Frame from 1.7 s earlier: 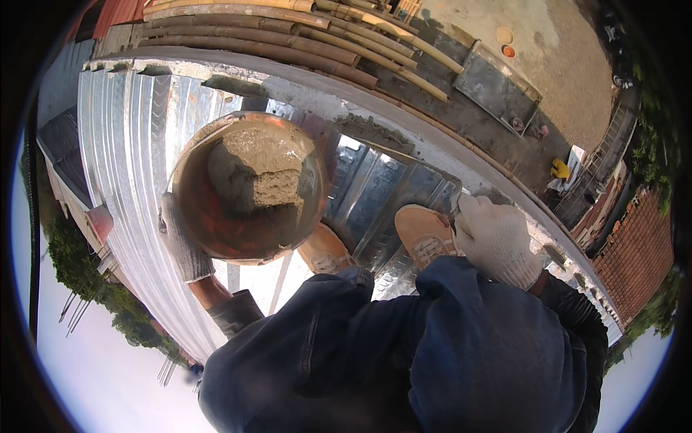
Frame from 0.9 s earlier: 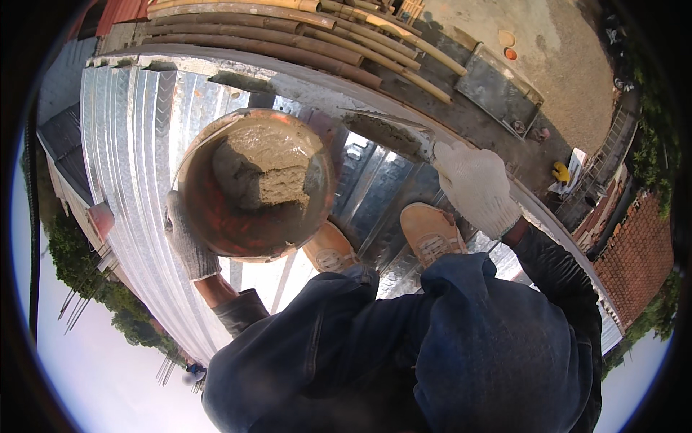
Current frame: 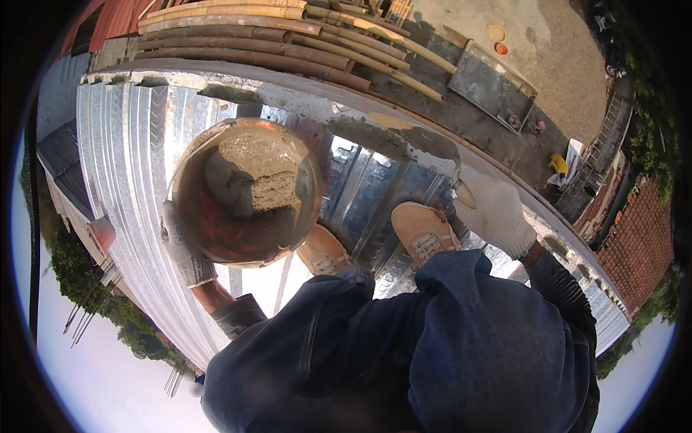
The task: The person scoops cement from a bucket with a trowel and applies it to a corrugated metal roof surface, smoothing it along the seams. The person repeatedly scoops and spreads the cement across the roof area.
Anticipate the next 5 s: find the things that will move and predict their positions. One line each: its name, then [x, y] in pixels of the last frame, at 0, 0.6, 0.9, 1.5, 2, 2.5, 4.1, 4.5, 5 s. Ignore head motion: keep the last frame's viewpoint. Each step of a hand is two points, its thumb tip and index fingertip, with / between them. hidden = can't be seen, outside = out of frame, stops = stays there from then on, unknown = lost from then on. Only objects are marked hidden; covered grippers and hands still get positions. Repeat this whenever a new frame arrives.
metal trowel with wooden handle: [430, 146] [440, 163] [395, 132] [398, 163] [372, 105] [352, 90] [421, 170] [431, 171] [388, 140]
right hand: [461, 201]/[466, 187] [476, 215]/[477, 199] [438, 196]/[440, 180] [427, 216]/[429, 199] [429, 126]/[422, 113] [414, 68]/[394, 60] [450, 214]/[453, 203] [462, 221]/[467, 211] [430, 184]/[428, 171]

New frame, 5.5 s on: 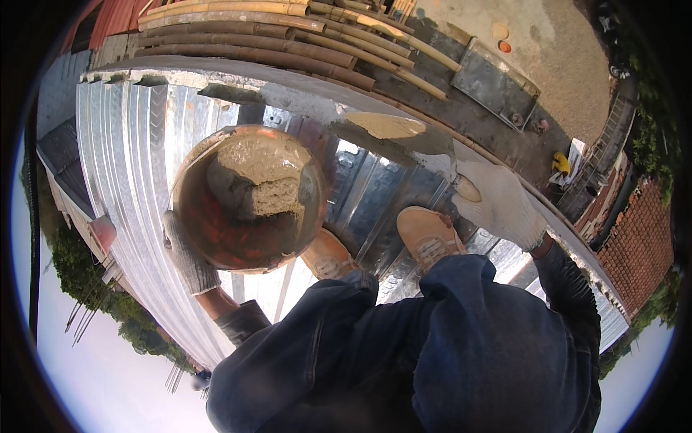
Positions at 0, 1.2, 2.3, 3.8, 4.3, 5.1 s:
reddish cement bucket: [249, 199] [248, 199] [250, 202] hidden hidden [209, 171]
metal trowel with wooden handle: [417, 136] [462, 192] [427, 148] [536, 217] [525, 236] [553, 217]
right hand: [463, 198]/[462, 181] [489, 236]/[494, 229] [461, 205]/[466, 192] [536, 261]/[541, 258] [537, 266]/[539, 259] [539, 263]/[547, 258]

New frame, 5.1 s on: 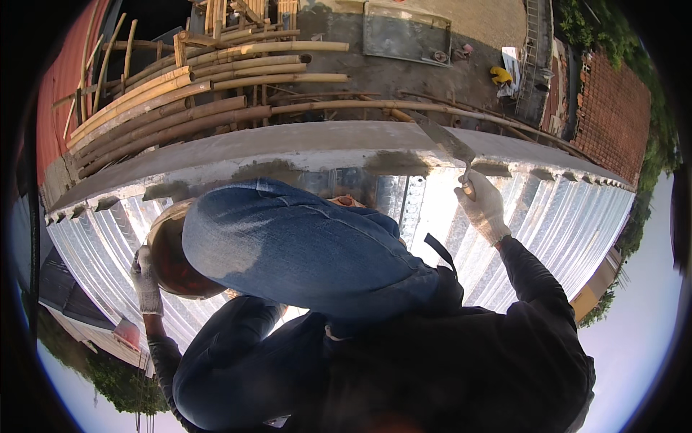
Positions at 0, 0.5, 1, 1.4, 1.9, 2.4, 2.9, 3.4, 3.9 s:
reddish cement bucket: [176, 251] [188, 268] [182, 260] [195, 256] [139, 267] [141, 272] [140, 276] [137, 270] [137, 267]
metal trowel with wooden handle: [452, 144] [417, 161] [444, 171] [436, 136] [440, 163] [456, 185] [456, 200] [466, 188] [433, 199]
left hand: [143, 249]/[153, 246] [150, 265]/[161, 261] [147, 256]/[159, 251] [150, 276]/[158, 279] [123, 295]/[124, 290] [122, 294]/[122, 289] [126, 277]/[125, 274] [122, 278]/[120, 274] [122, 281]/[119, 277]
right hand: [459, 190]/[466, 182] [451, 190]/[450, 183] [478, 201]/[479, 198] [461, 194]/[464, 189] [468, 187]/[468, 183] [483, 207]/[481, 201] [465, 237]/[470, 235] [443, 229]/[450, 228] [415, 239]/[421, 243]

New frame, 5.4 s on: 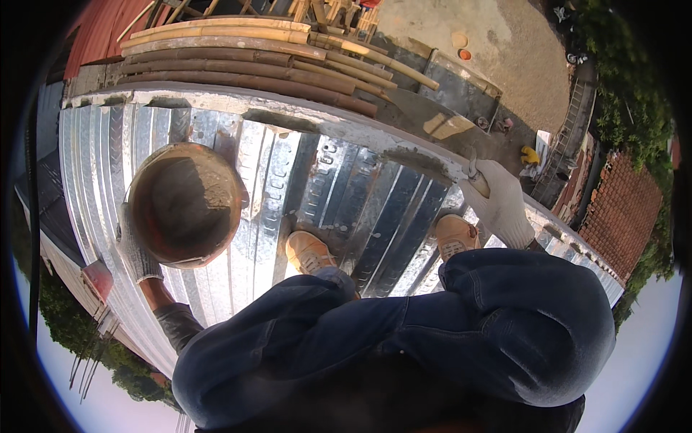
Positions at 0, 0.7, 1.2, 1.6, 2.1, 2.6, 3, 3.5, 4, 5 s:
reddish cement bucket: [186, 205] [191, 204] [174, 208] [146, 204] [142, 212] [143, 210] [135, 204] [135, 209] [134, 199] [131, 197]
metal trowel with wooden handle: [447, 163] [486, 110] [184, 4] [185, 59] [206, 64] [200, 76] [196, 70] [469, 127] [449, 187] [490, 213]
left hand: [125, 212]/[132, 201] [138, 183]/[145, 181] [140, 215]/[139, 217] [111, 226]/[111, 216] [101, 198]/[105, 196] [108, 186]/[107, 181] [107, 188]/[109, 186] [98, 181]/[104, 177] [100, 170]/[105, 164] [98, 170]/[105, 165]
right hand: [463, 184]/[471, 171] [473, 169]/[474, 164] [200, 118]/[220, 94] [193, 109]/[210, 96] [207, 110]/[214, 102] [204, 119]/[214, 112] [200, 112]/[211, 105] [483, 175]/[496, 160] [472, 229]/[480, 230] [501, 256]/[508, 258]

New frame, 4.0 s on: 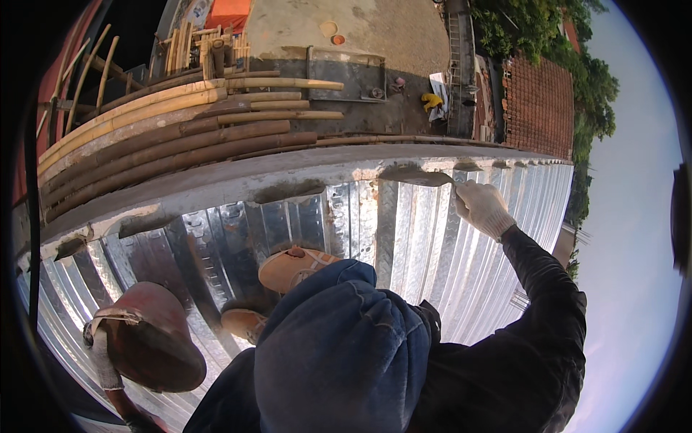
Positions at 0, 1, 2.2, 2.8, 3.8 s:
reddish cement bucket: [148, 337] [146, 337] [178, 342] [146, 329] [164, 343]
metal trowel with wooden handle: [428, 179] [458, 179] [236, 200] [187, 283] [164, 214]
left hand: [98, 330]/[97, 321] [97, 332]/[98, 322] [143, 373]/[140, 362] [95, 327]/[98, 314] [124, 370]/[124, 357]
right hand: [460, 199]/[465, 197] [482, 205]/[486, 204] [307, 224]/[303, 199] [236, 283]/[229, 260] [211, 236]/[226, 221]

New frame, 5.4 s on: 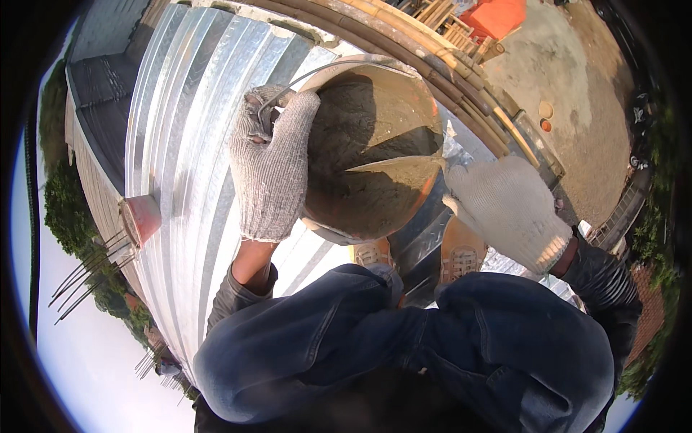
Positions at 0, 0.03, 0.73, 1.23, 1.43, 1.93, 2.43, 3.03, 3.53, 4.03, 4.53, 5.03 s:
reddish cement bucket: [365, 149] [370, 149] [301, 148] [281, 166] [285, 160] [277, 159] [274, 166] [276, 157] [280, 162] [328, 149] [373, 151] [377, 142]
metal trowel with wooden handle: [405, 163] [409, 164] [426, 170] [413, 97] [414, 99] [421, 92] [457, 118] [446, 133] [431, 92] [471, 116] [413, 169] [387, 200]
left hand: [306, 100]/[297, 98] [309, 97]/[299, 95] [226, 114]/[230, 110] [211, 125]/[219, 127] [215, 120]/[221, 123] [211, 121]/[218, 124] [207, 127]/[216, 128] [212, 121]/[219, 121] [209, 126]/[215, 126] [241, 112]/[240, 106] [331, 101]/[318, 90] [308, 90]/[298, 79]
right hand: [459, 206]/[460, 185] [456, 207]/[455, 185] [479, 229]/[483, 210] [442, 158]/[446, 141] [438, 169]/[441, 150] [445, 153]/[441, 125] [465, 184]/[465, 164] [465, 197]/[464, 178] [453, 145]/[450, 122] [498, 191]/[500, 169] [476, 223]/[469, 192] [434, 258]/[439, 234]

